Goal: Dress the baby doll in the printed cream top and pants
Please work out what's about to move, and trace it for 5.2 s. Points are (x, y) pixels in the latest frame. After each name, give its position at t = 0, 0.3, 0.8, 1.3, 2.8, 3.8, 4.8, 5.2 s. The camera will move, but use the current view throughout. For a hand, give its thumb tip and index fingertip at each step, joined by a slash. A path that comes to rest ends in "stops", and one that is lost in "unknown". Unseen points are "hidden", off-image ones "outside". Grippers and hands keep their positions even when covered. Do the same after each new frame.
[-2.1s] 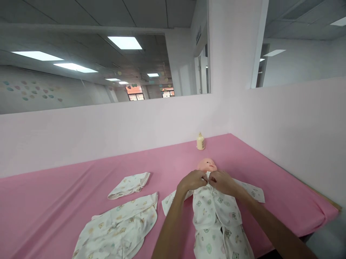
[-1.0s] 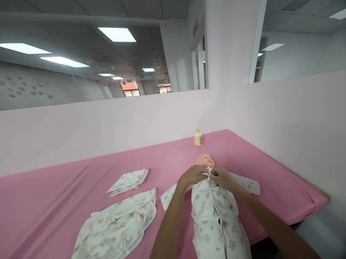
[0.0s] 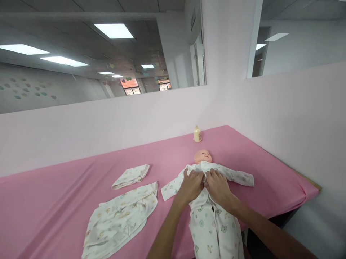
white baby top with green print: (208, 184) (208, 185) (212, 188) (230, 180) (183, 198) (182, 200) (235, 178) (239, 178)
left hand: (200, 182)/(204, 184) (201, 182)/(205, 185) (203, 182)/(205, 187) (166, 182)/(169, 182) (169, 187)/(168, 188) (170, 187)/(169, 190) (222, 170)/(224, 165) (216, 172)/(220, 166)
right hand: (209, 181)/(207, 180) (213, 182)/(208, 181) (212, 181)/(214, 183) (241, 167)/(245, 170) (192, 180)/(188, 171) (173, 187)/(170, 182) (253, 167)/(251, 172) (265, 159)/(263, 161)

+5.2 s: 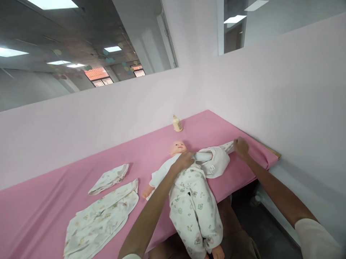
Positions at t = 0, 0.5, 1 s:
left hand: (192, 160)/(197, 154) (210, 159)/(212, 157) (210, 159)/(212, 154)
right hand: (238, 139)/(236, 142) (212, 153)/(213, 154) (225, 153)/(226, 157)

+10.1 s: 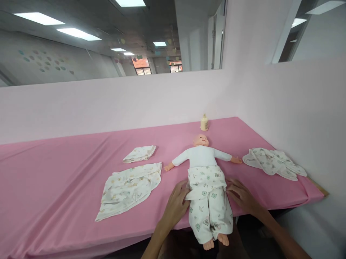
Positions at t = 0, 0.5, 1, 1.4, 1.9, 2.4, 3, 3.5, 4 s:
white baby pants with green print: (209, 201) (209, 201) (209, 202) (209, 209) (210, 217) (211, 223) (216, 236) (220, 246) (222, 253)
left hand: (186, 197)/(192, 187) (194, 193)/(191, 167) (200, 226)/(188, 178) (200, 223)/(190, 188) (209, 257)/(196, 210) (211, 246)/(194, 211) (204, 248)/(202, 228) (208, 254)/(206, 244) outside/(209, 249)
right hand: (229, 192)/(225, 191) (223, 188)/(219, 169) (225, 220)/(221, 179) (224, 211)/(220, 188) (228, 257)/(225, 202) (224, 240)/(225, 209) (227, 246)/(223, 227) (229, 249)/(233, 245) outside/(238, 255)

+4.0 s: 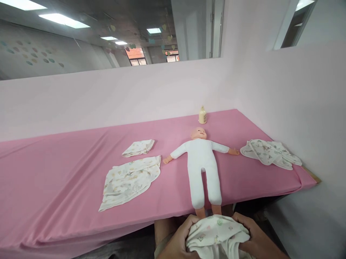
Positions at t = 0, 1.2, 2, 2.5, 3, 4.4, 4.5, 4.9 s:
white baby pants with green print: (217, 236) (211, 160) (228, 122) hidden hidden (232, 181) (228, 180) (237, 189)
left hand: outside/(205, 233) (185, 127)/(175, 126) (204, 88)/(194, 97) (242, 100)/(237, 107) (230, 162)/(215, 130) (208, 154)/(210, 151) (206, 153)/(212, 151) (212, 159)/(211, 155)

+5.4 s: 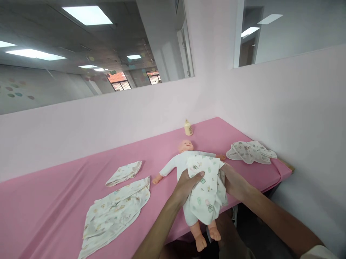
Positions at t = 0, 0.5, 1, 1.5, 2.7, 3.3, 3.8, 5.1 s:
white baby pants with green print: (207, 187) (204, 158) (216, 147) (221, 142) stops
cream baby top with yellow print: (114, 213) (114, 213) (114, 213) (118, 213) (110, 217) (117, 249) (142, 193) (131, 235)
left hand: (204, 171)/(202, 165) (190, 163)/(183, 157) (156, 198)/(154, 189) (124, 214)/(120, 207) (98, 212)/(104, 211) (119, 220)/(123, 220) (115, 210)/(119, 209) (126, 243)/(128, 249)
right hand: (212, 167)/(203, 162) (205, 154)/(203, 154) unknown

